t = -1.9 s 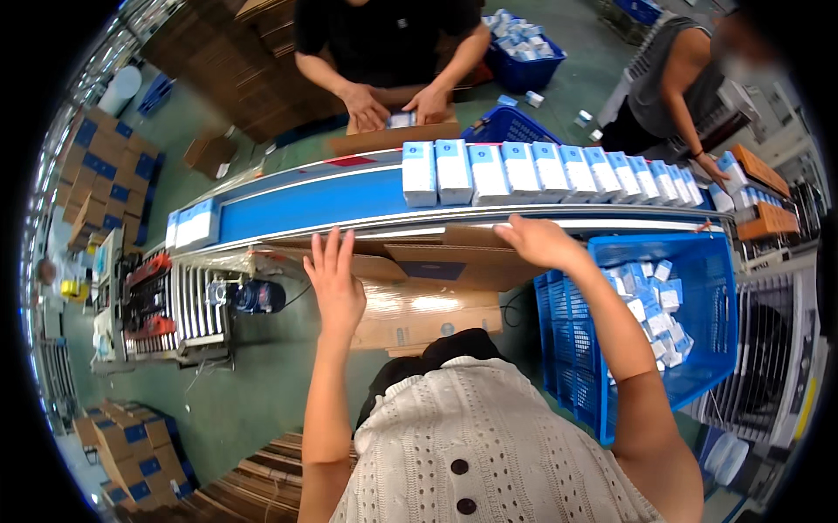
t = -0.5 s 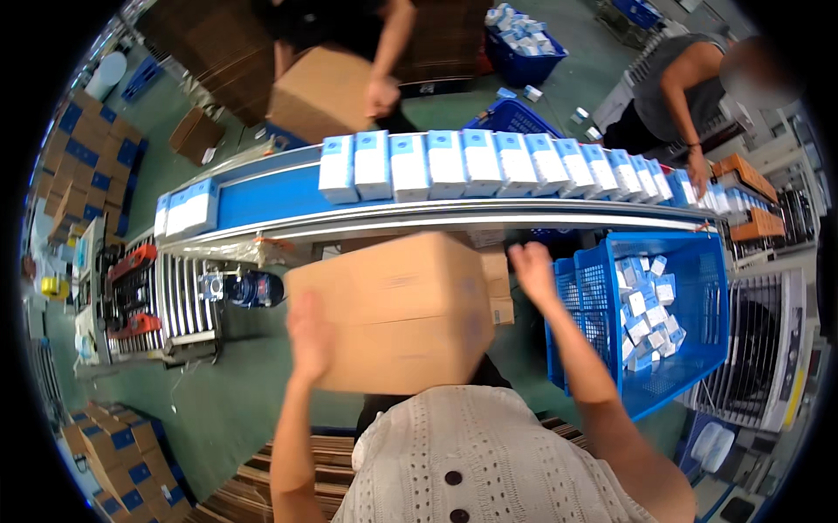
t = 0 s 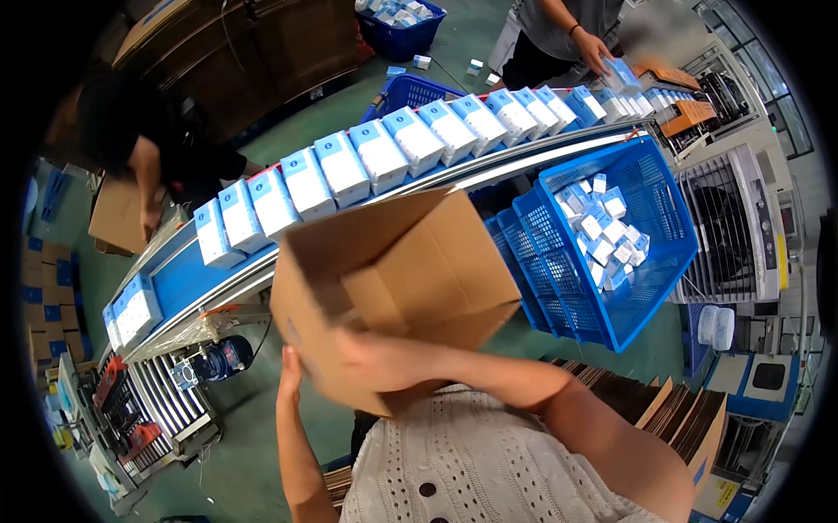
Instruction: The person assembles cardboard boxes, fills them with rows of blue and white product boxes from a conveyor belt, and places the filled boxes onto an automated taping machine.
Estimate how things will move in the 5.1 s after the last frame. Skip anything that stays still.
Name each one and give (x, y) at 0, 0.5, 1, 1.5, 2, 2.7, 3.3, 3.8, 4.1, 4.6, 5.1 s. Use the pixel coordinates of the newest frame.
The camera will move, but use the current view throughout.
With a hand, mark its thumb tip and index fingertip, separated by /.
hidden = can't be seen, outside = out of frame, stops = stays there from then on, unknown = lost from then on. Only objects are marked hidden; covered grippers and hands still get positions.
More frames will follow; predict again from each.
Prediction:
brown cardboard box: (390, 294) (395, 299) (428, 278) (504, 264) stops
row of five blue and white product boxes: (272, 203) (272, 203) (272, 203) (304, 188) (337, 166) (458, 286) (487, 279) stops
row of five blue and white product boxes: (449, 131) (449, 131) (449, 131) (449, 131) (449, 131) (449, 131) (340, 153) (497, 203) (481, 236) (494, 224) (605, 174)
left hand: (278, 349)/(301, 339) (297, 303)/(300, 303) (261, 257)/(253, 262) (236, 208)/(214, 231) (252, 214)/(208, 211) (429, 318)/(422, 319) (279, 153)/(244, 176) (428, 231)/(357, 210) (458, 244)/(415, 234) (519, 239)/(507, 231) (494, 109)/(481, 113)
right hand: (348, 367)/(347, 351) (486, 258)/(487, 244) (501, 222)/(503, 220) (358, 138)/(374, 133) (420, 142)/(442, 114) (499, 289)/(498, 289) (423, 103)/(441, 99) (576, 162)/(576, 136) (522, 225)/(532, 212) (531, 223)/(526, 224) (582, 138)/(584, 145)

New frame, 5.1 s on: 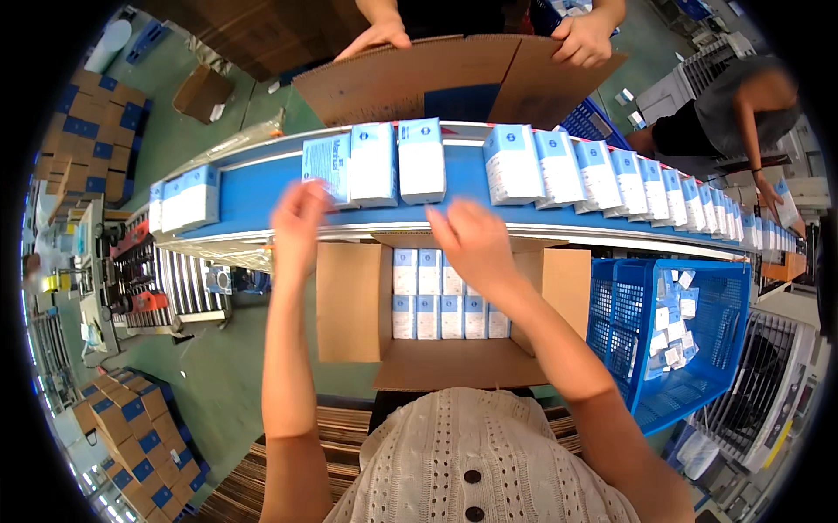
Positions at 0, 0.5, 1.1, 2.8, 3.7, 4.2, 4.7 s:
row of five blue and white product boxes: (422, 162) (449, 167) (473, 333) (494, 341) (494, 341) (494, 341) hidden
row of five blue and white product boxes: (651, 190) (651, 190) (651, 190) (485, 282) (554, 300) stops
row of five blue and white product boxes: hidden hidden hidden (629, 169) (567, 165) (550, 150) (514, 361)
left hand: (324, 203)/(325, 202) (359, 166)/(330, 159) (384, 337)/(355, 307) (445, 281)/(404, 267) (394, 168)/(367, 165) (490, 175)/(418, 130) (444, 392)/(428, 389)
right hand: (435, 234)/(447, 240) (516, 160)/(535, 157) (542, 336)/(556, 322) (516, 275)/(532, 271) (702, 208)/(701, 221) (667, 191)/(678, 178) (576, 377)/(578, 376)

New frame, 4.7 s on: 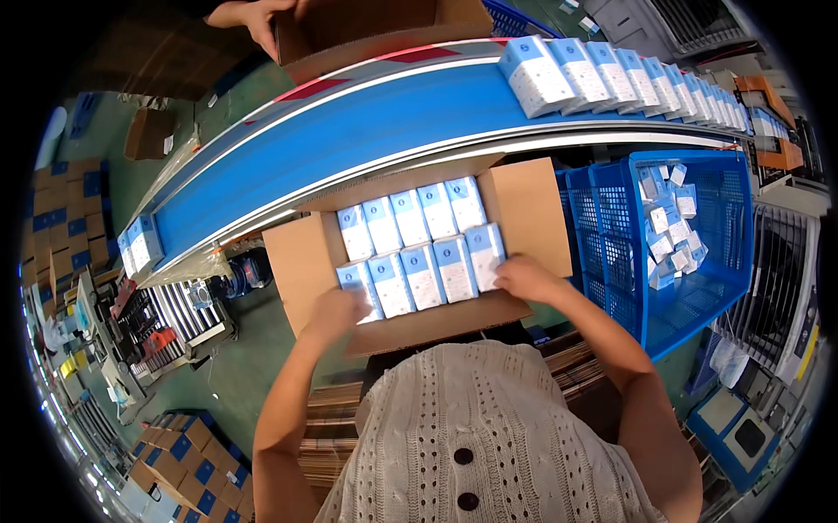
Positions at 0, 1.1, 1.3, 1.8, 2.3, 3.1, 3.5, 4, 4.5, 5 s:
brown cardboard box: (419, 255) (419, 255) (419, 255) (419, 255) (434, 249) (450, 258) (423, 283) (383, 313) (240, 298) (204, 294)
row of five blue and white product boxes: (609, 76) (384, 83) (401, 186) (408, 218) (408, 218) hidden hidden hidden hidden hidden
left hand: (373, 315)/(363, 315) (307, 118)/(261, 115) (322, 245)/(256, 225) (384, 249)/(375, 216) (274, 300)/(283, 292) (366, 287)/(337, 273) (291, 287)/(282, 286) (266, 348)/(280, 342) (142, 320)/(144, 325) (157, 305)/(147, 305)
right hand: (498, 283)/(503, 282) (473, 72)/(502, 59) (496, 199)/(520, 161) (452, 218)/(465, 216) (563, 206)/(566, 218) (492, 251)/(503, 251) (488, 214)/(493, 221) (339, 296)/(339, 305) (229, 296)/(229, 296) (165, 292)/(173, 278)

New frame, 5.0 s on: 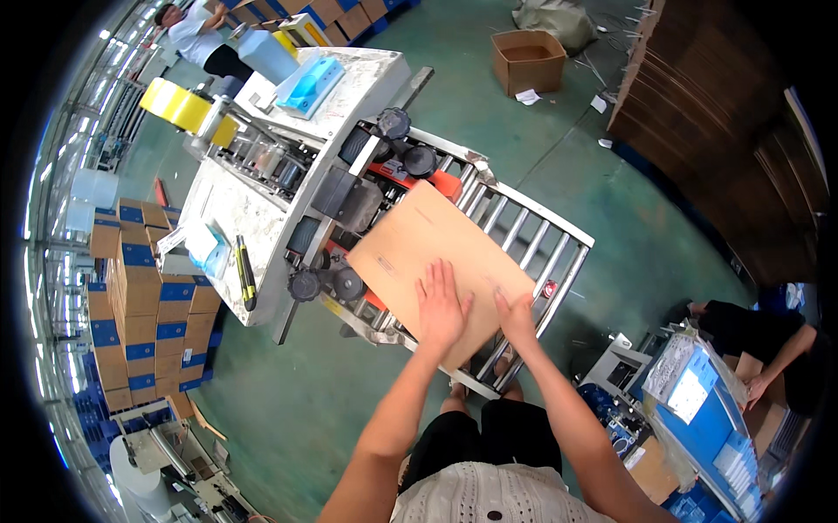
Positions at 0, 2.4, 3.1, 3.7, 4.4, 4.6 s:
brown cardboard box: hidden hidden hidden outside (718, 519) outside

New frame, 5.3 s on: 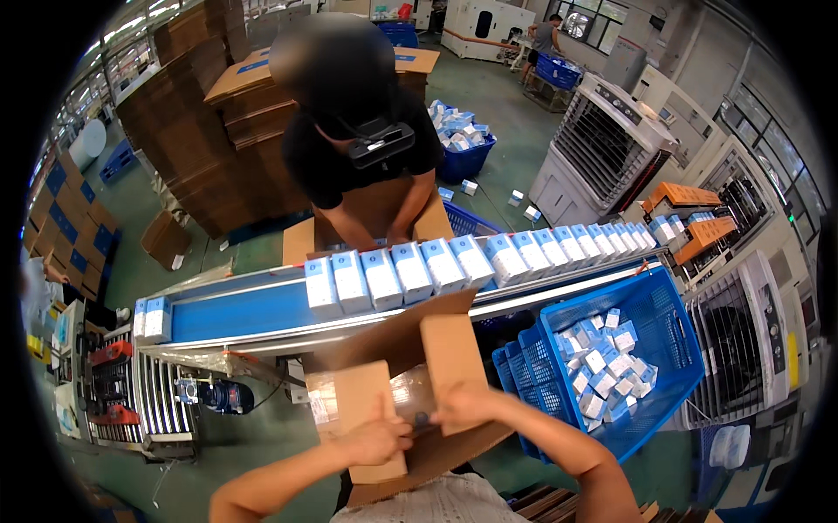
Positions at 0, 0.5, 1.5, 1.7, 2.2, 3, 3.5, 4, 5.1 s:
brown cardboard box: (406, 392) (440, 393) (423, 397) (407, 403) (516, 350) (525, 356) (601, 339) stops
row of five blue and white product boxes: hidden hidden hidden hidden (495, 261) (495, 261) (488, 263) (494, 269) (568, 360)
left hand: (386, 454)/(392, 450) (449, 425)/(443, 422) (328, 427)/(316, 412) (313, 429)/(327, 422) (459, 364)/(446, 348) (442, 380)/(438, 383) (454, 258)/(436, 259) (467, 258)/(436, 260) (553, 385)/(546, 388)
right hand: (448, 411)/(456, 400) (463, 328)/(478, 329) (514, 335)/(519, 345) (488, 373)/(482, 374) (467, 407)/(465, 396) (573, 356)/(570, 353) (591, 274)/(588, 278) (550, 239)/(548, 231) (590, 351)/(586, 343)

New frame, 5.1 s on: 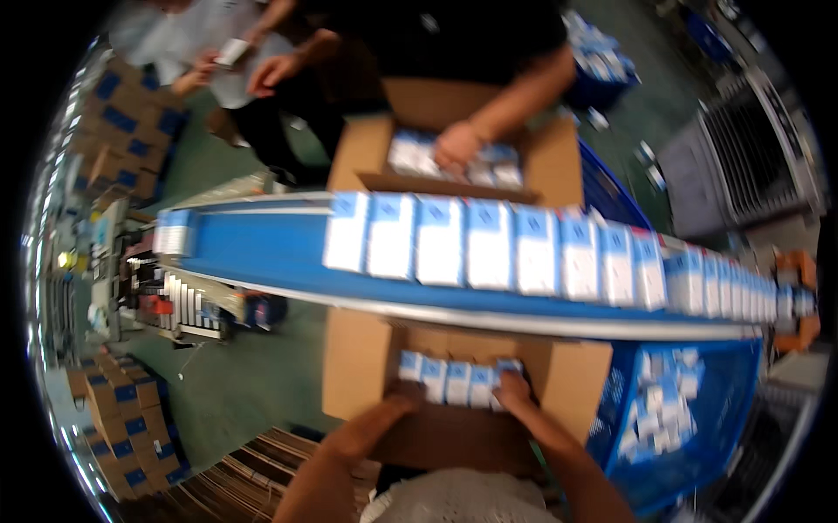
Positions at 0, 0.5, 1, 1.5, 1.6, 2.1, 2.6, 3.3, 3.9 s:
row of five blue and white product boxes: (458, 382) (467, 387) (484, 391) stops
row of five blue and white product boxes: (440, 241) (440, 241) (350, 222) (440, 345) (504, 410) (491, 355) (492, 354) (530, 357) (530, 357)
row of five blue and white product boxes: hidden hidden hidden hidden hidden hidden hidden (638, 252) (605, 248)
left hand: (417, 395)/(415, 392) (430, 403)/(430, 394) (276, 199)/(258, 200) (328, 332)/(293, 275) (404, 394)/(366, 346) (452, 351)/(440, 348) (453, 383)/(449, 364) (548, 379)/(552, 366) (521, 237)/(469, 210)
right hand: (491, 391)/(499, 378) (501, 412)/(503, 410) (436, 238)/(462, 233) (573, 353)/(614, 312) (592, 404)/(619, 369) (521, 358)/(530, 343) (521, 378)/(518, 374) (710, 264)/(712, 271) (679, 275)/(684, 270)

